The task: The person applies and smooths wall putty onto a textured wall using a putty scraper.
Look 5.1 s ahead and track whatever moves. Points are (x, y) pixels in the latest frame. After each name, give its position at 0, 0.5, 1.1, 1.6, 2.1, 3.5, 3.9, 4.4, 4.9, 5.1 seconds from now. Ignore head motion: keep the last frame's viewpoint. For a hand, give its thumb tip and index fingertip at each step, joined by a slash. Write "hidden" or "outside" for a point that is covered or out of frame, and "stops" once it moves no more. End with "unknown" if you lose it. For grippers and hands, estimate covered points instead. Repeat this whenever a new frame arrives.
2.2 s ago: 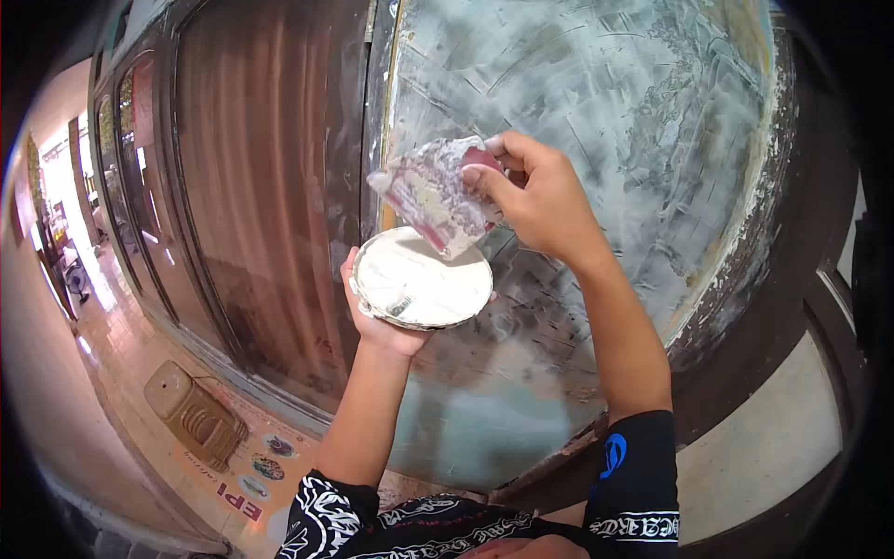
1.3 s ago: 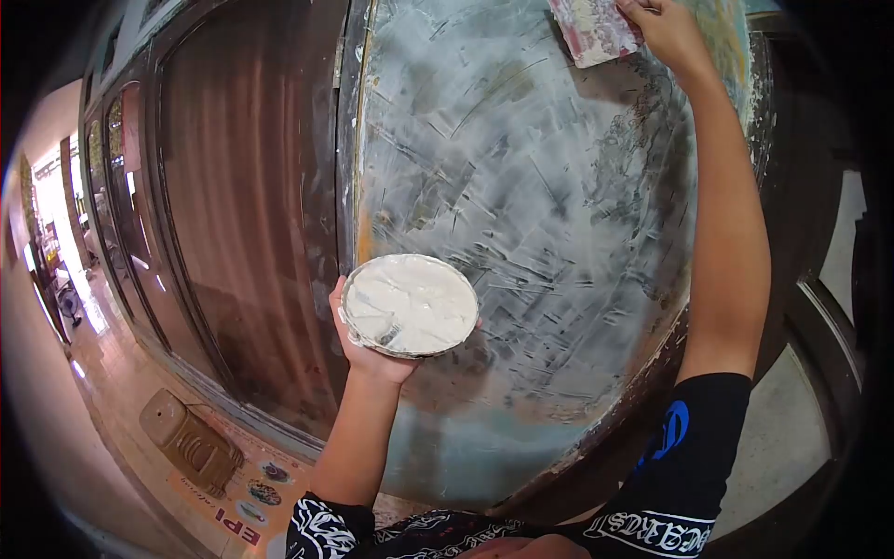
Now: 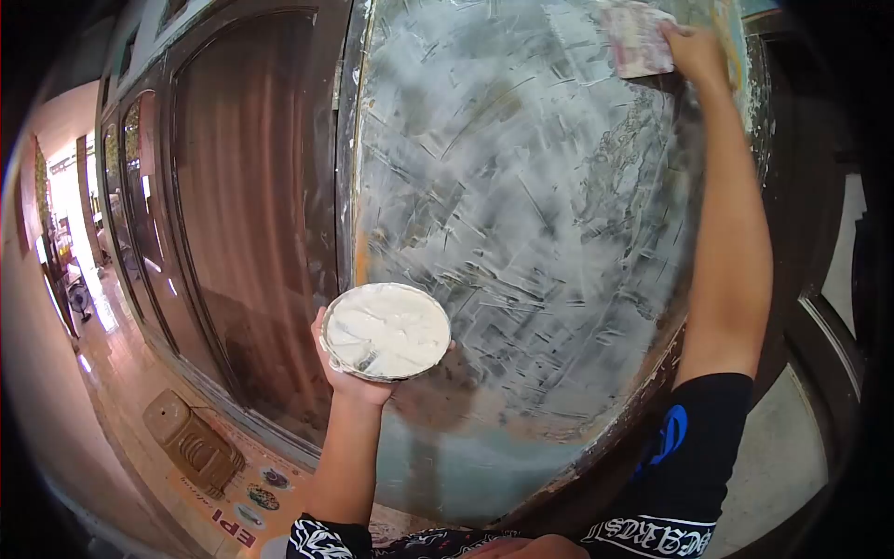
round tub of white putty: (386, 331) (384, 333) (375, 335) (377, 337) (363, 341) (350, 343) (354, 337) (359, 340) (364, 346) (355, 354)
red putty-smeared scraper: (641, 41) (671, 49) (602, 55) (614, 43) hidden hidden (538, 79) (562, 121) (574, 130) (578, 134)
left hand: (319, 309)/(375, 283) (319, 311)/(375, 285) (308, 317)/(362, 287) (311, 317)/(365, 288) (297, 320)/(349, 291) (287, 325)/(337, 296) (289, 322)/(334, 292) (297, 323)/(345, 297) (300, 328)/(350, 299) (294, 337)/(344, 307)
right hand: (658, 25)/(675, 34) (686, 32)/(692, 48) (632, 34)/(645, 43) (646, 26)/(659, 36) (696, 44)/(704, 56) (631, 24)/(641, 33) (571, 45)/(587, 49) (587, 94)/(601, 96) (607, 93)/(613, 97) (688, 63)/(691, 76)

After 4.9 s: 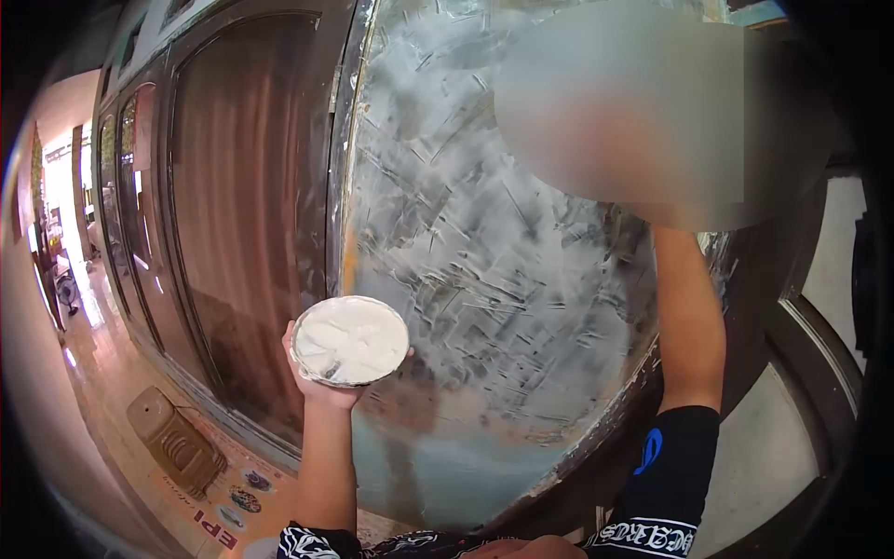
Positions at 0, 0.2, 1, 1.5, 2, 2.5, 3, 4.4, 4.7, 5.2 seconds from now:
round tub of white putty: (351, 341) (341, 348) (337, 344) (336, 342) (302, 351) (294, 363) (298, 369) (311, 407) (356, 442) (354, 482)
red putty-smeared scraper: (556, 138) (561, 141) (578, 156) (552, 149) (548, 129) (544, 130) (495, 153) (650, 202) (424, 412) (380, 432)
left hand: (289, 322)/(338, 295) (283, 330)/(332, 302) (277, 325)/(326, 300) (274, 322)/(324, 297) (243, 334)/(288, 307) (236, 346)/(274, 321) (239, 353)/(282, 327) (256, 385)/(298, 364) (302, 416)/(344, 399) (305, 452)/(344, 439)
right hand: (589, 102)/(595, 106) (670, 74)/(673, 86) (597, 127)/(611, 127) (570, 121)/(585, 123) (565, 97)/(580, 101) (562, 100)/(576, 105) (509, 130)/(523, 127) (687, 206)/(677, 204) (444, 384)/(432, 372) (394, 413)/(386, 406)

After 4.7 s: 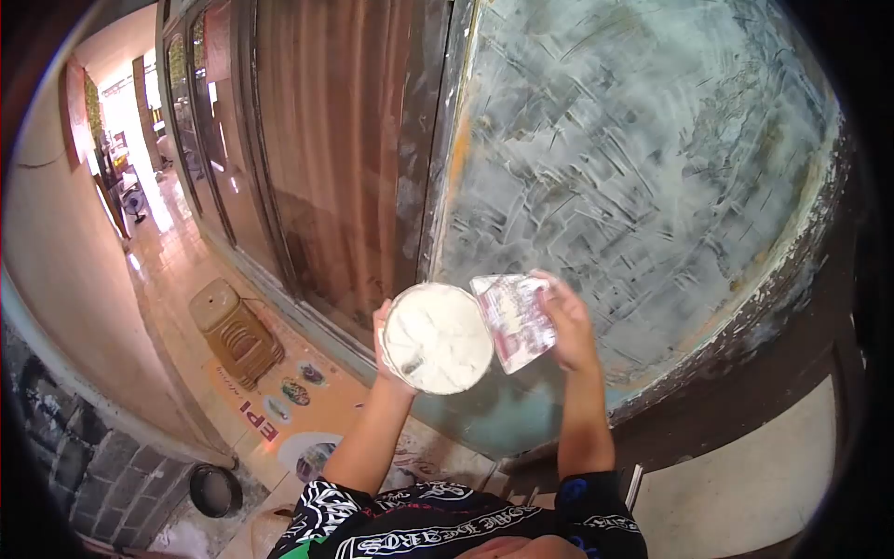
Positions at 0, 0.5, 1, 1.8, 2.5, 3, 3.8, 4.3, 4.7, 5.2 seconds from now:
round tub of white putty: (437, 338) (424, 382) (402, 389) (392, 363) (398, 344) (403, 354) (412, 350) (418, 346) (420, 341) (420, 337)
red putty-smeared scraper: (515, 317) (460, 333) (455, 326) (460, 342) (444, 326) (433, 337) (442, 330) (450, 323) (453, 319) (459, 308)
left hand: (384, 302)/(434, 289) (378, 343)/(425, 334) (359, 355)/(400, 345) (352, 331)/(392, 323) (362, 311)/(402, 300) (364, 319)/(406, 310) unknown
right hand: (544, 291)/(532, 275) (479, 314)/(472, 306) (473, 319)/(466, 308) (486, 347)/(486, 343) (469, 302)/(464, 289) (445, 312)/(441, 301) (453, 304)/(453, 292) (461, 299)/(461, 292) (464, 293)/(463, 288) (472, 281)/(469, 277)

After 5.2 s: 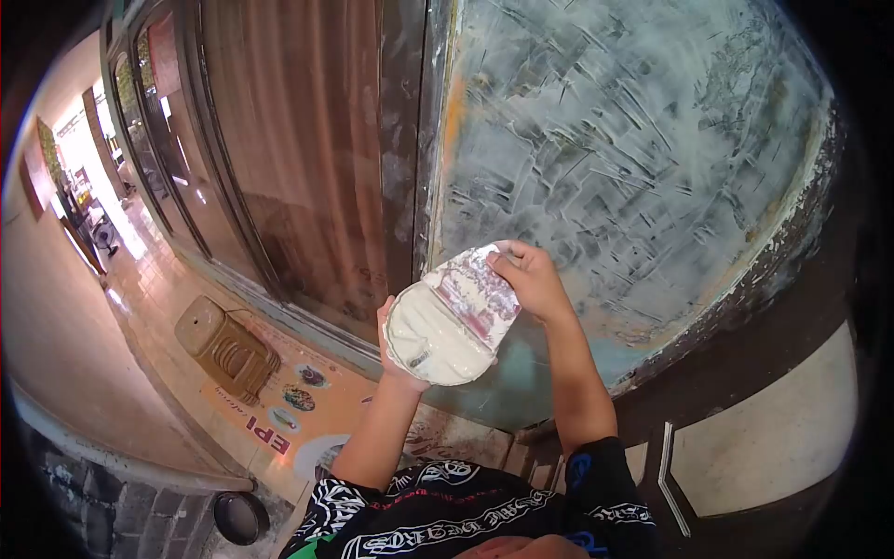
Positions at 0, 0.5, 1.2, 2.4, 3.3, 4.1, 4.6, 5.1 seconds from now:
round tub of white putty: (439, 333) (461, 330) (554, 314) (579, 317) (585, 307) (577, 299) (606, 282) (591, 289)
red putty-smeared scraper: (476, 292) (490, 291) (746, 113) (601, 280) (597, 271) (589, 278) (689, 170) (750, 79)
left hand: (391, 296)/(446, 281) (408, 294)/(463, 278) (508, 273)/(561, 267) (540, 268)/(589, 259) (543, 258)/(585, 245) (535, 254)/(583, 247) (560, 235)/(614, 234) (540, 245)/(592, 238)
right hand: (487, 261)/(482, 257) (501, 261)/(496, 258) (761, 91)/(759, 84) (609, 253)/(611, 246) (599, 248)/(599, 237) (598, 257)/(595, 245) (715, 158)/(709, 144) (769, 57)/(767, 65)

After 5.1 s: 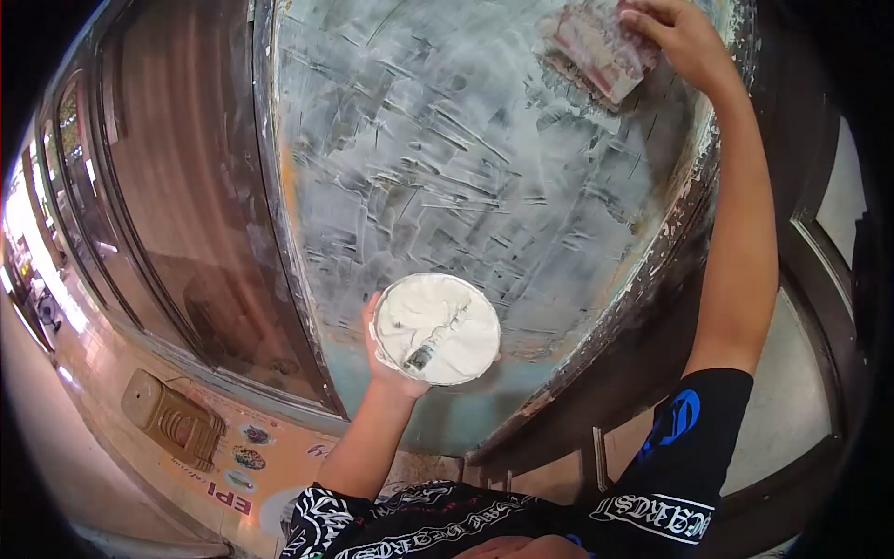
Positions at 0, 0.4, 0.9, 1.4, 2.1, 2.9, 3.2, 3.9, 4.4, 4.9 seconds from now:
round tub of white putty: (436, 330) (428, 329) (420, 331) (416, 331) (418, 340) (400, 340) (402, 339) (407, 336) (406, 336) (437, 317)
red putty-smeared scraper: (602, 50) (600, 57) (620, 27) (603, 78) (435, 306) (428, 307) (431, 309) (435, 309) (434, 306) (511, 167)
left hand: (375, 296)/(429, 278) (364, 296)/(422, 275) (360, 300)/(414, 282) (357, 303)/(412, 283) (360, 302)/(420, 278) (339, 308)/(398, 284) (343, 306)/(402, 281) (349, 306)/(402, 283) (346, 304)/(401, 282) (375, 283)/(429, 264)
right hand: (625, 15)/(625, 26) (619, 23)/(621, 30) (635, 2)/(631, 5) (618, 46)/(620, 32) (439, 271)/(445, 270) (433, 269)/(446, 280) (436, 275)/(446, 283) (439, 277)/(446, 282) (439, 275)/(450, 282) (531, 137)/(532, 133)

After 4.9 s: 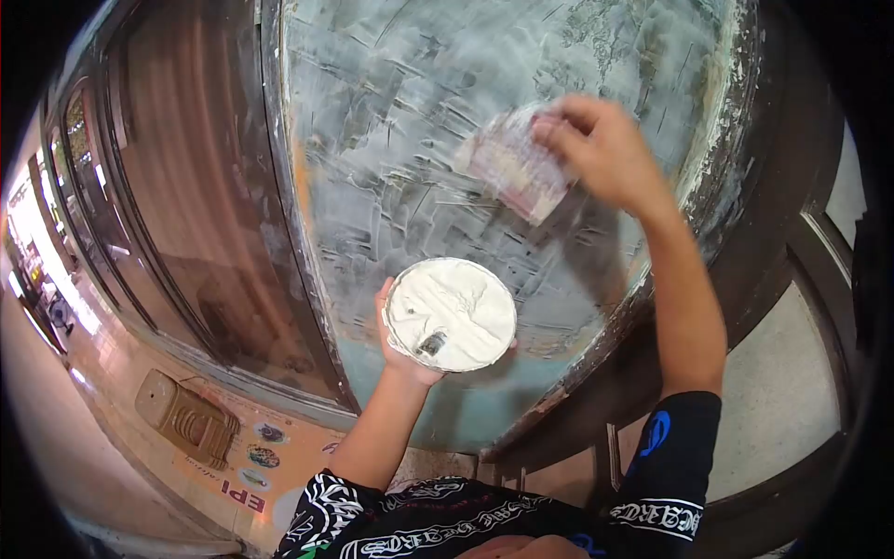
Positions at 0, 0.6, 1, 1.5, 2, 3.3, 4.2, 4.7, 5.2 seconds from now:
round tub of white putty: (450, 314) (454, 312) (445, 314) (439, 314) (433, 315) (421, 319) (360, 309) (344, 314) (347, 313)
red putty-smeared scraper: (521, 162) (638, 11) (619, 23) outside (656, 4) outside outside outside outside
right hand: (540, 132)/(542, 128) outside outside outside outside outside outside outside outside

